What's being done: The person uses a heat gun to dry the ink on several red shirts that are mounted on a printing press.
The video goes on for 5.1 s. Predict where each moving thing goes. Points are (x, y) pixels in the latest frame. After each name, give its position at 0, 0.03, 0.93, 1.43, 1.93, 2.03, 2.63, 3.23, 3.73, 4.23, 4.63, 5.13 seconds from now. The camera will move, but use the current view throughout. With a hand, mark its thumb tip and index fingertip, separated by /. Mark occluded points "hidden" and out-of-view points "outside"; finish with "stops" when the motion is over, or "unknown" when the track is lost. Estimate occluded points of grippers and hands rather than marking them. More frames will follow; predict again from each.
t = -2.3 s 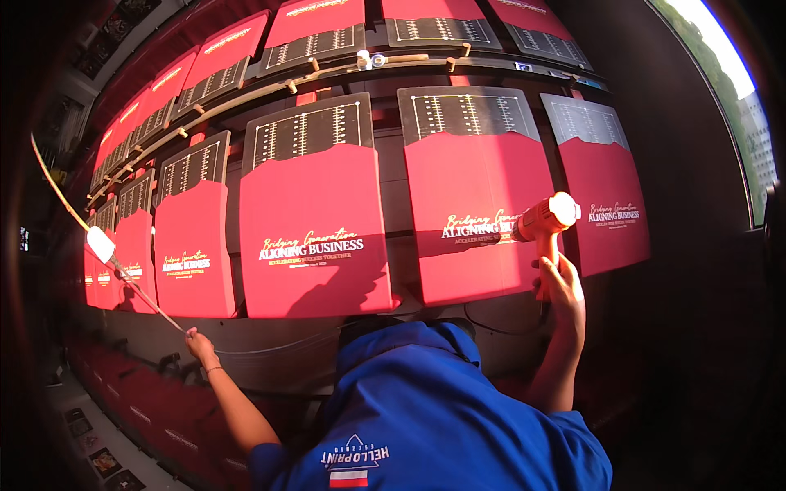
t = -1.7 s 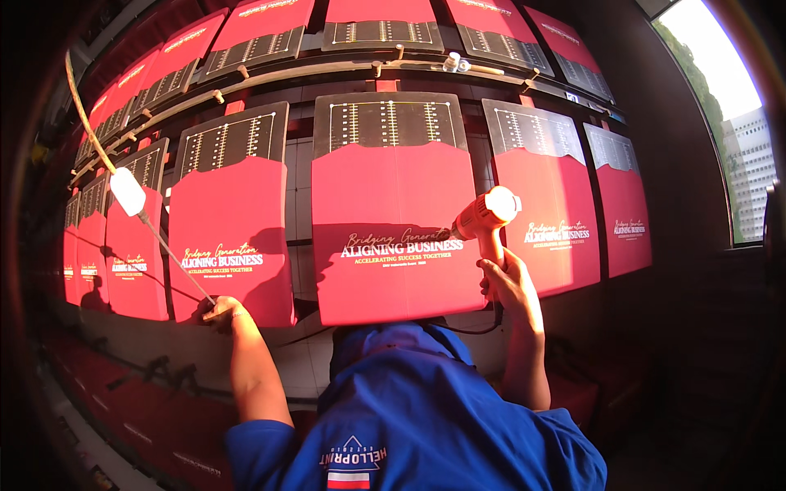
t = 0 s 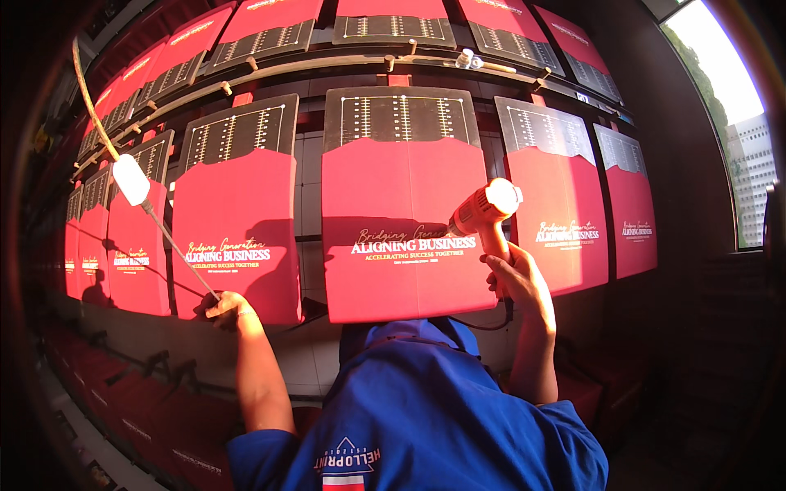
orange heat gun: (486, 210) (488, 210) (469, 218) (455, 219) (437, 217) (435, 217) (441, 205) (422, 220) (417, 213) (409, 213) (393, 223) (398, 213)
power cord with white socket: (130, 179) (130, 180) (107, 208) (132, 174) (129, 167) (127, 173) (119, 172) (128, 166) (140, 161) (135, 159) (139, 159) (141, 156)
left hand: (204, 309)/(216, 315) (205, 308)/(216, 316) (201, 313)/(193, 313) (207, 306)/(209, 307) (207, 307)/(206, 308) (200, 311)/(198, 311) (204, 311)/(203, 310) (210, 306)/(212, 308) stops
right hand: (489, 257)/(487, 256) (488, 257)/(487, 256) (468, 267)/(468, 264) (453, 271)/(453, 267) (438, 273)/(440, 270) (439, 269)/(441, 269) (440, 258)/(441, 259) (425, 276)/(428, 272) (419, 266)/(421, 266) (412, 267)/(414, 266) (403, 275)/(406, 272) (405, 267)/(408, 262)

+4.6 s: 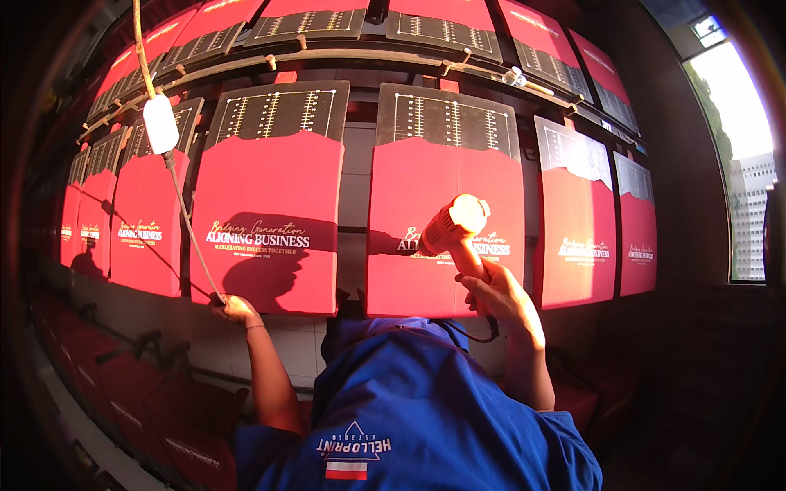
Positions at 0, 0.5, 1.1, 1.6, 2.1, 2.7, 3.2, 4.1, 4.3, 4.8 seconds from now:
orange heat gun: (456, 226) (461, 216) (444, 215) (431, 218) (428, 214) (424, 215) (440, 237) (452, 239) (463, 241) (478, 240)
power cord with white socket: (160, 124) (162, 121) (156, 120) (158, 121) (161, 119) (173, 116) (164, 109) (169, 106) (175, 104) (168, 105)
right hand: (463, 276)/(461, 274) (464, 268)/(464, 264) (452, 268)/(452, 266) (442, 272)/(440, 266) (439, 267)/(438, 264) (438, 267)/(439, 264) (451, 292)/(448, 281) (464, 292)/(462, 283) (472, 291)/(469, 282) (485, 291)/(481, 282)

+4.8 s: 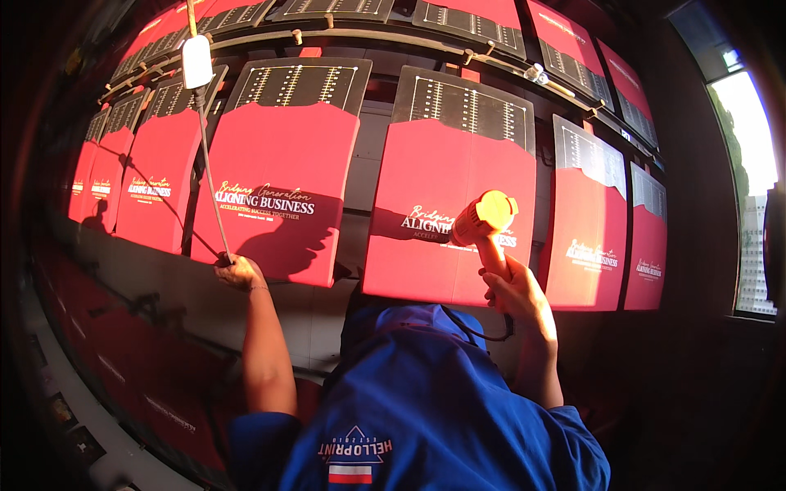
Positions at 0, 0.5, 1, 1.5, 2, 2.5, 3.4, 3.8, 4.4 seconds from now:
orange heat gun: (485, 222) (504, 228) (516, 234) (528, 241) (539, 245) (547, 250) (452, 225) (329, 192) (311, 180)
power cord with white socket: (196, 63) (216, 49) (279, 8) (279, 8) (279, 8) (279, 8) (241, 28) (72, 143) (161, 79)
left hand: (227, 252)/(216, 261) (232, 243)/(206, 245) (368, 223)/(353, 192) (434, 244)/(432, 211) (443, 219)/(444, 189) (420, 249)/(419, 215) (188, 243)/(167, 236) (152, 243)/(153, 251) (146, 227)/(147, 235)
right hand: (487, 275)/(485, 267) (498, 279)/(496, 273) (507, 279)/(506, 277) (511, 286)/(510, 282) (522, 285)/(520, 285) (530, 288)/(526, 288) (452, 292)/(441, 265) (331, 256)/(336, 248) (284, 235)/(292, 237)

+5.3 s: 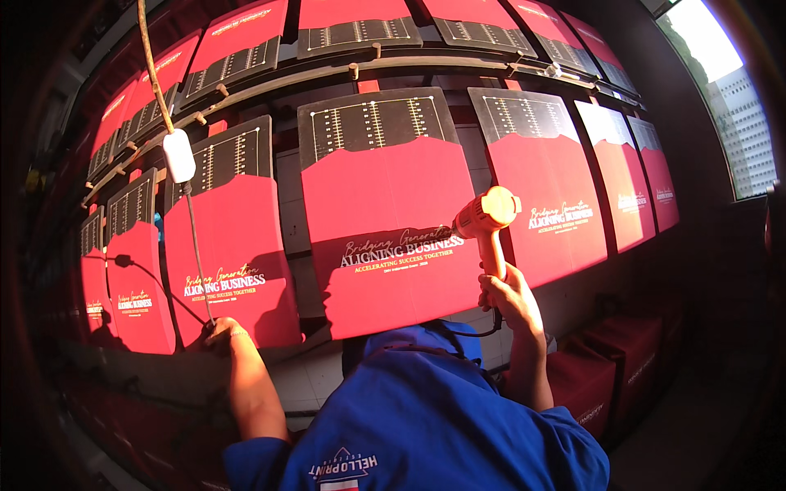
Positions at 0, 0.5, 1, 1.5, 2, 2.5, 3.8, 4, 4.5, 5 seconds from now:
orange heat gun: (486, 217) (471, 220) (470, 211) (457, 219) (452, 220) (444, 220) (423, 212) (423, 209) (408, 229) (401, 228)
power cord with white socket: (179, 156) (155, 145) (177, 153) (159, 148) (181, 142) (171, 140) (183, 145) (179, 163) (163, 179) (161, 193)
right hand: (483, 276)/(481, 269) (477, 281)/(473, 273) (476, 269)/(473, 261) (467, 281)/(464, 273) (460, 282)/(457, 274) (454, 283)/(451, 277) (441, 273)/(440, 266) (440, 270)/(441, 268) (415, 294)/(415, 287) (411, 292)/(412, 288)

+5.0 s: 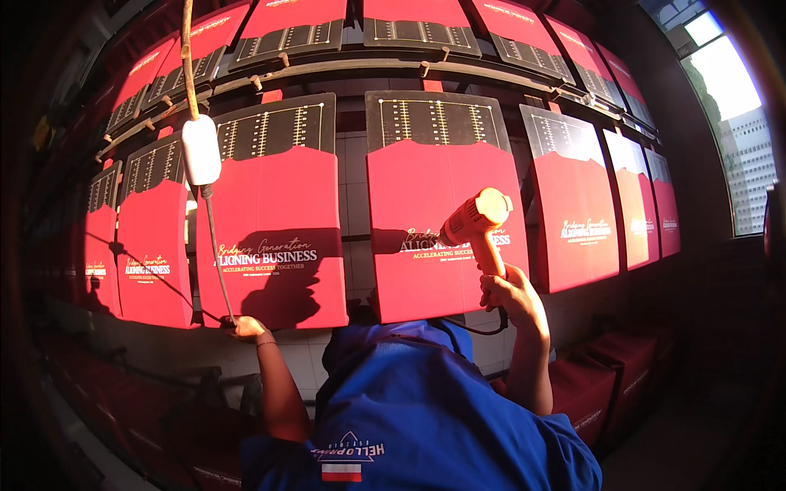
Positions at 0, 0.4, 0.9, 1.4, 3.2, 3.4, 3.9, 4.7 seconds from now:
orange heat gun: (478, 218) (472, 217) (462, 218) (459, 219) (429, 213) (433, 208) (429, 213) (443, 236)
power cord with white socket: (201, 151) (192, 148) (215, 139) (229, 131) (212, 139) (210, 138) (214, 140) (219, 133)
right hand: (483, 277)/(480, 274) (477, 276)/(475, 275) (471, 278)/(467, 272) (469, 280)/(467, 278) (444, 273)/(444, 274) (445, 270)/(444, 266) (444, 275)/(444, 273) (457, 296)/(458, 295)

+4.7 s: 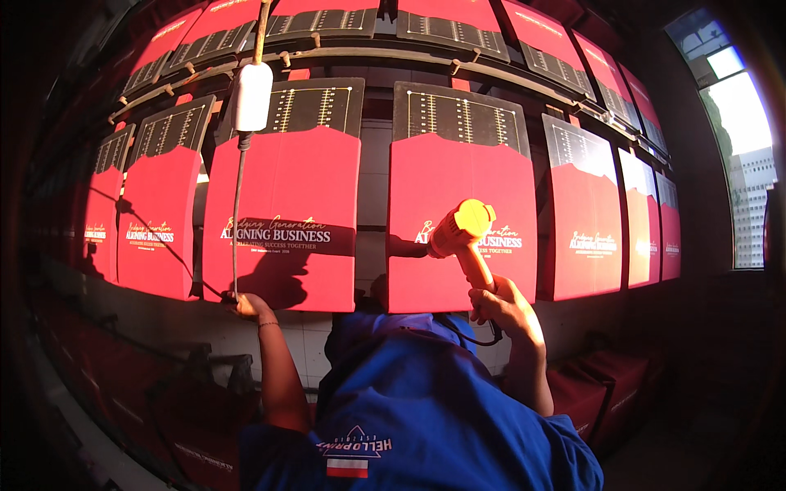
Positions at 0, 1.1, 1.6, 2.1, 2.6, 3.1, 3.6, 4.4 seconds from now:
orange heat gun: (463, 231) (503, 236) (515, 238) (518, 238) (527, 245) (542, 246) (553, 248) (530, 247)
power cord with white socket: (253, 97) (206, 73) (291, 45) stops
left hand: (229, 290)/(228, 297) (184, 268)/(185, 265) (231, 258)/(213, 251) (427, 235)/(415, 208) (428, 235)/(416, 205) (437, 268)/(430, 238) (434, 250)/(426, 222) (428, 286)/(426, 258)
right hand: (472, 291)/(471, 290) (496, 295)/(495, 298) (506, 293)/(505, 298) (507, 295)/(505, 292) (517, 298)/(516, 299) (529, 298)/(526, 298) (538, 295)/(534, 297) (517, 298)/(511, 292)

